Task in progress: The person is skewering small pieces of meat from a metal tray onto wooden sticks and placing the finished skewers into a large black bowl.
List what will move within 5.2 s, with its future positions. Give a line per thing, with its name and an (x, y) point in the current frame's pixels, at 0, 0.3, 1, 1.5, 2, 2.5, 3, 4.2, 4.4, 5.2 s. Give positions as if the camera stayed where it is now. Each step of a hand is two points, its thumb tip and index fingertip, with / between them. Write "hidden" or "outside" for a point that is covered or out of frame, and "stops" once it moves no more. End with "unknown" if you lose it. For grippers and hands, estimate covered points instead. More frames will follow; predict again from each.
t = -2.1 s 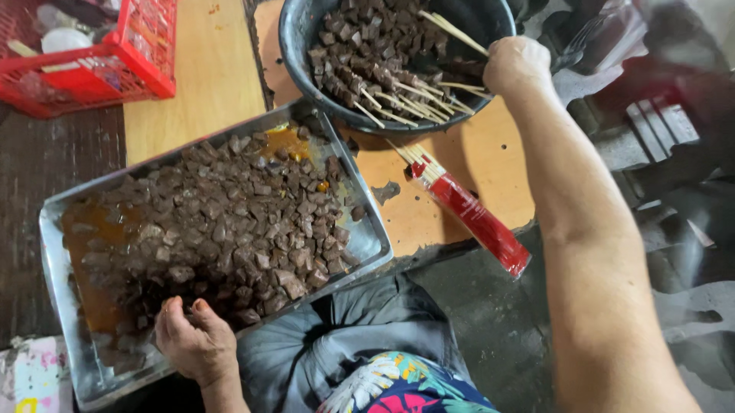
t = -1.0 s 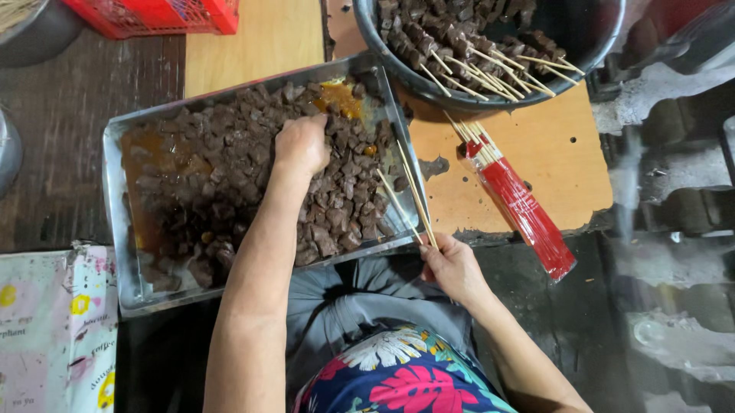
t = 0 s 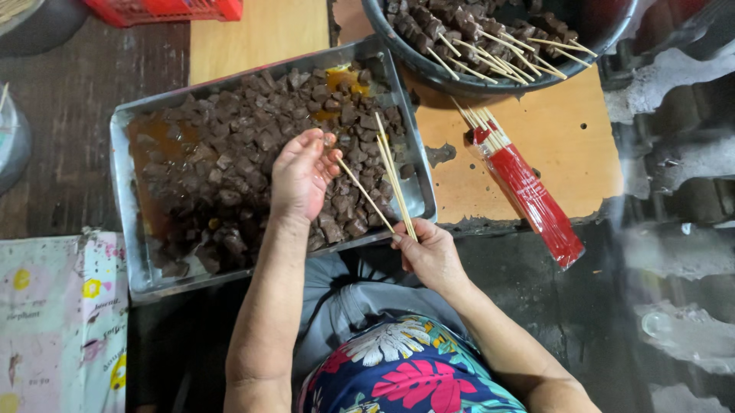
bunch of bare wooden skewers: (395, 184) (389, 194) (378, 169) (376, 198) (382, 196) (374, 218) (368, 226) (363, 213) (360, 213) (434, 168)
wooden skewer for meat: (365, 195) (358, 205) (353, 193) (341, 226) (325, 209) (304, 223) (292, 229) (298, 213) (304, 215) (375, 200)
brown meat cube: (328, 146) (322, 160) hidden hidden hidden (242, 187) (228, 189) (290, 205) (301, 201) (354, 186)
left hand: (315, 142)/(321, 131) (312, 155)/(320, 148) (369, 213)/(375, 220) (341, 227)/(340, 228) (273, 191)/(280, 187) (221, 188)/(240, 182) (208, 188)/(221, 179) (285, 202)/(291, 197) (292, 202)/(299, 197) (361, 194)/(360, 178)
right hand: (397, 237)/(394, 233) (390, 247)/(387, 245) (382, 226)/(374, 219) (379, 233)/(368, 239) (376, 241)/(366, 237) (357, 265)/(347, 257) (356, 274)/(344, 265) (346, 252)/(335, 246) (348, 258)/(338, 253) (414, 212)/(402, 205)

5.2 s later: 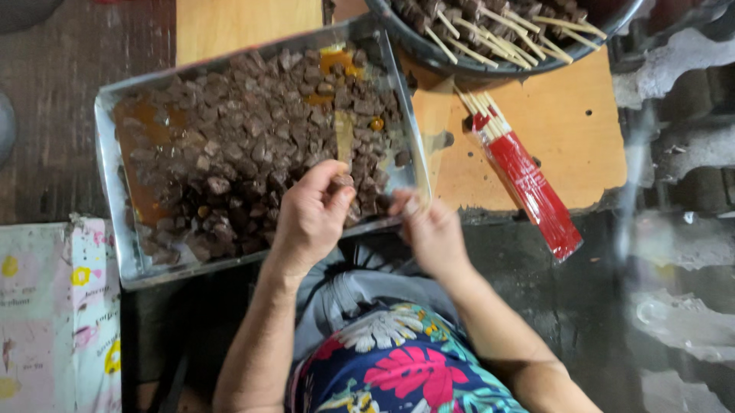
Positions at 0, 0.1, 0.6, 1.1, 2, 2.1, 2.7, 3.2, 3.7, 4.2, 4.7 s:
bunch of bare wooden skewers: (427, 161) (455, 135) (431, 174) (487, 167) (421, 194) (418, 196) (391, 204) (384, 207) (425, 174) (443, 168) (407, 185)
wooden skewer for meat: (365, 195) (371, 194) (353, 180) (412, 157) (340, 190) (338, 190) (325, 201) (312, 199) (361, 157) (376, 146) (343, 169)
brown meat cube: (342, 181) (351, 180) (390, 174) (420, 169) (357, 204) (354, 205) (332, 207) (324, 212) (373, 178) (386, 171) (357, 192)
brown meat cube: hidden hidden hidden hidden (281, 139) (280, 139) (283, 151) (300, 184) (363, 161) (378, 152) (346, 175)
left hand: (350, 189)/(349, 173) (353, 202)/(354, 202) (391, 216)/(381, 204) (365, 122)/(371, 95) (268, 134)/(279, 131) (267, 136)/(279, 131) (274, 148)/(286, 144) (294, 185)/(306, 180) (312, 115)/(302, 96) (317, 70)/(318, 71) (290, 110)/(293, 99)
right hand: (407, 206)/(394, 199) (427, 184)/(402, 191) (402, 222)/(391, 225) (447, 212)/(436, 211) (393, 237)/(383, 235) (390, 239)/(380, 237) (362, 247)/(352, 246) (355, 251)/(346, 252) (392, 216)/(381, 218) (407, 204)/(396, 206) (381, 221)/(371, 226)

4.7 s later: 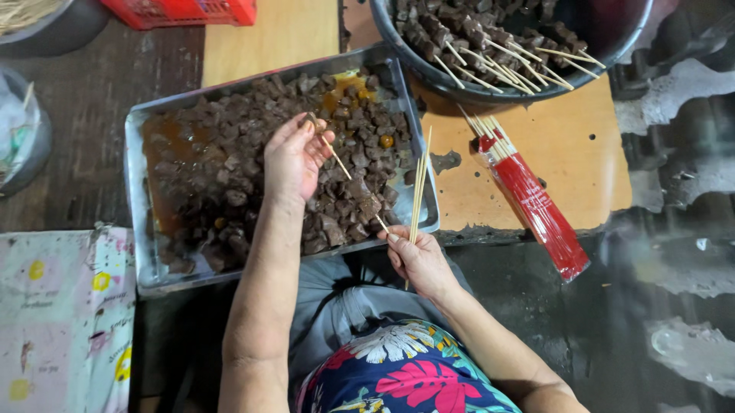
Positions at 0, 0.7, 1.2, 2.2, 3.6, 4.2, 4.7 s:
bunch of bare wooden skewers: (418, 201) (389, 207) (443, 192) (413, 203) (370, 208) (420, 198) (391, 207)
wooden skewer for meat: (355, 184) (330, 205) (379, 173) (345, 195) (333, 218) (368, 197) (336, 209)
brown meat cube: (369, 206) (345, 222) (390, 197) (363, 217) (349, 240) (387, 225) (362, 238)
brown meat cube: (358, 189) (331, 207) (382, 179) (349, 204) hidden (377, 210) (349, 224)
brown meat cube: (310, 123) (312, 182) (373, 162) (338, 186) hidden (365, 192) (334, 208)
brown meat cube: hidden hidden hidden (304, 143) (318, 196) (352, 175) (320, 193)
left hand: (306, 126)/(309, 115) (315, 182)/(315, 172) (311, 96)/(297, 84) (290, 136)/(299, 130) (311, 180)/(322, 187) (270, 149)/(279, 142) (270, 156)/(275, 142)
right hand: (391, 235)/(381, 240) (367, 248)/(357, 252) (409, 228)/(398, 229) (387, 243)/(377, 246) (358, 256)/(351, 261) (396, 241)/(388, 246) (375, 252)/(367, 258)

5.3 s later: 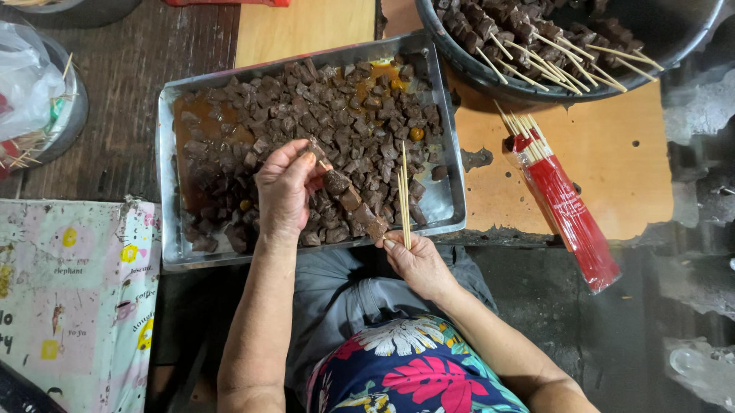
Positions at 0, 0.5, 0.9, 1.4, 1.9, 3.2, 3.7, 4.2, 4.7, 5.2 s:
bunch of bare wooden skewers: (404, 197) (414, 196) (554, 105) outside outside outside outside outside (491, 168) (423, 191)
wooden skewer for meat: (348, 197) (353, 193) (507, 80) (595, 8) (587, 27) (587, 27) (581, 26) (594, 28) hidden hidden
brown meat cube: (377, 229) (382, 226) (530, 133) hidden hidden hidden hidden hidden hidden hidden
brown meat cube: (363, 215) (369, 211) (519, 109) hidden hidden hidden hidden hidden hidden hidden
brown meat cube: (350, 200) (355, 195) (509, 84) hidden hidden hidden hidden hidden hidden hidden
brown meat cube: (336, 184) (340, 179) (499, 60) hidden hidden hidden hidden hidden hidden hidden
brown meat cube: (315, 155) (326, 161) (488, 34) hidden hidden hidden hidden hidden hidden hidden
left hand: (307, 158)/(309, 143) (292, 164)/(286, 146) (292, 199)/(274, 189) (290, 199)/(276, 192) (288, 199)/(274, 192) (286, 199)/(271, 195) (285, 200)/(272, 193) (297, 174)/(286, 161) (362, 118)/(375, 99) (366, 110)/(359, 96)
right hand: (387, 243)/(378, 250) (395, 240)/(386, 247) (538, 159)/(531, 160) (640, 8)/(641, 8) (635, 30)/(637, 33) (626, 33)/(640, 35) (623, 40)/(629, 38) (661, 14)/(681, 28) (495, 219)/(489, 228) (436, 242)/(422, 236)

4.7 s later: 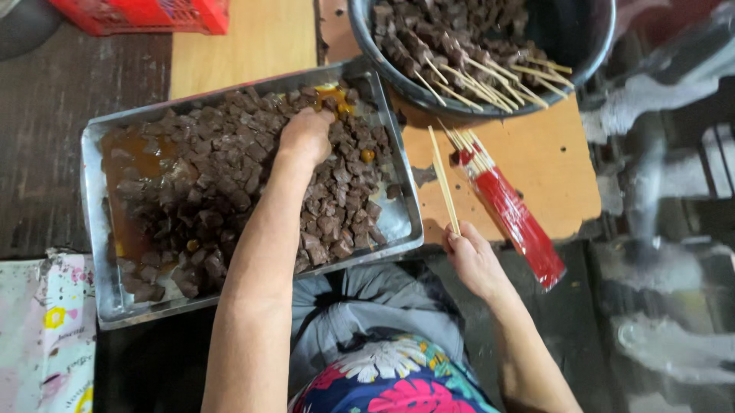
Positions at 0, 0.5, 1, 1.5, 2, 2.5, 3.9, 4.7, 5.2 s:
bunch of bare wooden skewers: (444, 184) (381, 210) (335, 218) (308, 221) (308, 202) (300, 212) (279, 224) (299, 219) (290, 223)
wooden skewer for meat: hidden hidden (314, 235) (296, 247) (290, 222) (282, 233) (253, 244) (276, 230) (266, 239)
brown meat cube: hidden (310, 128) (273, 195) (269, 224) (301, 235) (297, 248) (286, 262) (303, 253) (295, 259)
brown meat cube: hidden hidden hidden hidden hidden (202, 205) (260, 256) (288, 241) (278, 248)
left hand: (315, 140)/(327, 121) (318, 133)/(309, 119) (261, 193)/(264, 184) (265, 219)/(266, 211) (213, 230)/(207, 215) (201, 211)/(194, 196) (260, 253)/(267, 241) (179, 201)/(175, 186) (180, 211)/(176, 196)
right hand: (452, 232)/(448, 241) (399, 260)/(385, 255) (350, 273)/(346, 270) (325, 273)/(323, 275) (322, 253)/(321, 256) (321, 266)/(317, 265) (303, 272)/(299, 273) (321, 263)/(317, 264) (313, 269)/(310, 267)

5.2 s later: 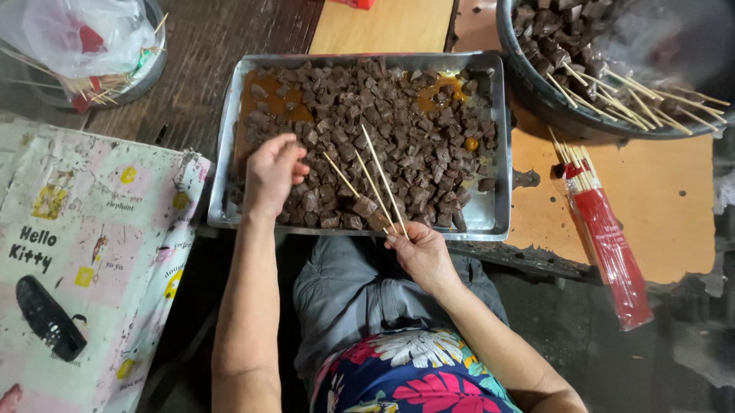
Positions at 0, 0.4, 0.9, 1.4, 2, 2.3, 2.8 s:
bunch of bare wooden skewers: (382, 187) (397, 182) (395, 182) (390, 181) (373, 188) stops
wooden skewer for meat: (357, 195) (374, 188) (372, 188) (364, 188) (352, 199) (351, 203) (349, 194)
brown meat cube: (378, 220) (393, 215) (390, 216) (385, 216) (372, 224) stops
brown meat cube: (365, 206) (381, 202) (380, 202) (373, 201) (360, 212) stops
brown meat cube: hidden hidden hidden (283, 130) (307, 145) (309, 153) (342, 185)
left hand: (294, 151)/(292, 139) (283, 137)/(278, 124) (284, 143)/(285, 129) (277, 123)/(281, 117) (295, 133)/(302, 132) (312, 145)/(320, 147) (349, 181)/(356, 183)
right hand: (392, 234)/(389, 232) (405, 230)/(401, 230) (404, 231)/(400, 230) (399, 233)/(395, 230) (387, 239)/(381, 237) (386, 240)/(380, 237) (377, 234)/(374, 236)

